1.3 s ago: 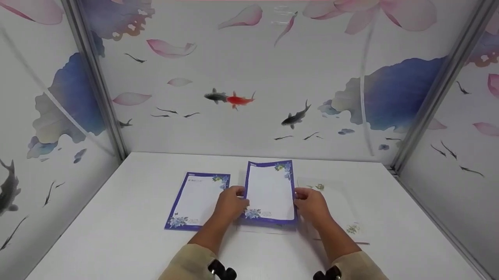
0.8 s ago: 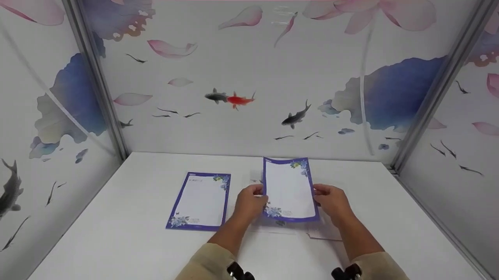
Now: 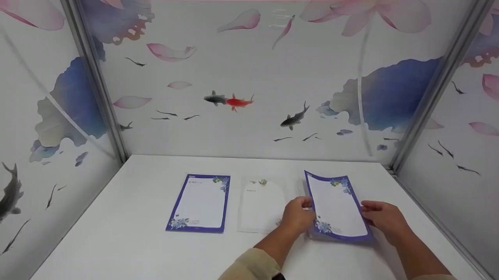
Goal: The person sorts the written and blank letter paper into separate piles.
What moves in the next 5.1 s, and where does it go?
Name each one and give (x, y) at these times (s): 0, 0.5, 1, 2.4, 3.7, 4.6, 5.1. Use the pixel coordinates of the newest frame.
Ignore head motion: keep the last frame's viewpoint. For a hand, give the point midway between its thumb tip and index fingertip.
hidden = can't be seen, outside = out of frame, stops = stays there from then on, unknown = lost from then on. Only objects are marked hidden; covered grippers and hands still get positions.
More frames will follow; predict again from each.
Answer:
left hand: (316, 206) (314, 212) (301, 200) (254, 193) (259, 212) (253, 203) (246, 197)
right hand: (364, 208) (364, 210) (349, 198) (285, 197) (280, 216) (283, 212) (290, 205)

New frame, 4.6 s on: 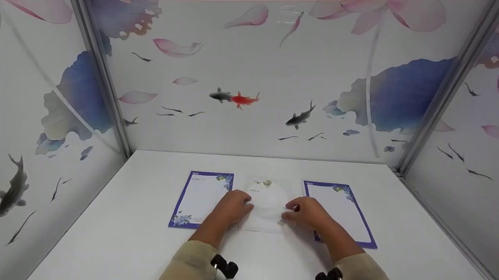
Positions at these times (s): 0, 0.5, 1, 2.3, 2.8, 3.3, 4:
white letter paper with green floral corners: (268, 205) (268, 204) (268, 202) (205, 199) stops
left hand: (256, 202) (249, 196) (248, 193) (190, 189) (185, 191) (207, 183) (250, 183)
right hand: (287, 212) (294, 205) (296, 199) (239, 194) (238, 196) (260, 188) (295, 184)

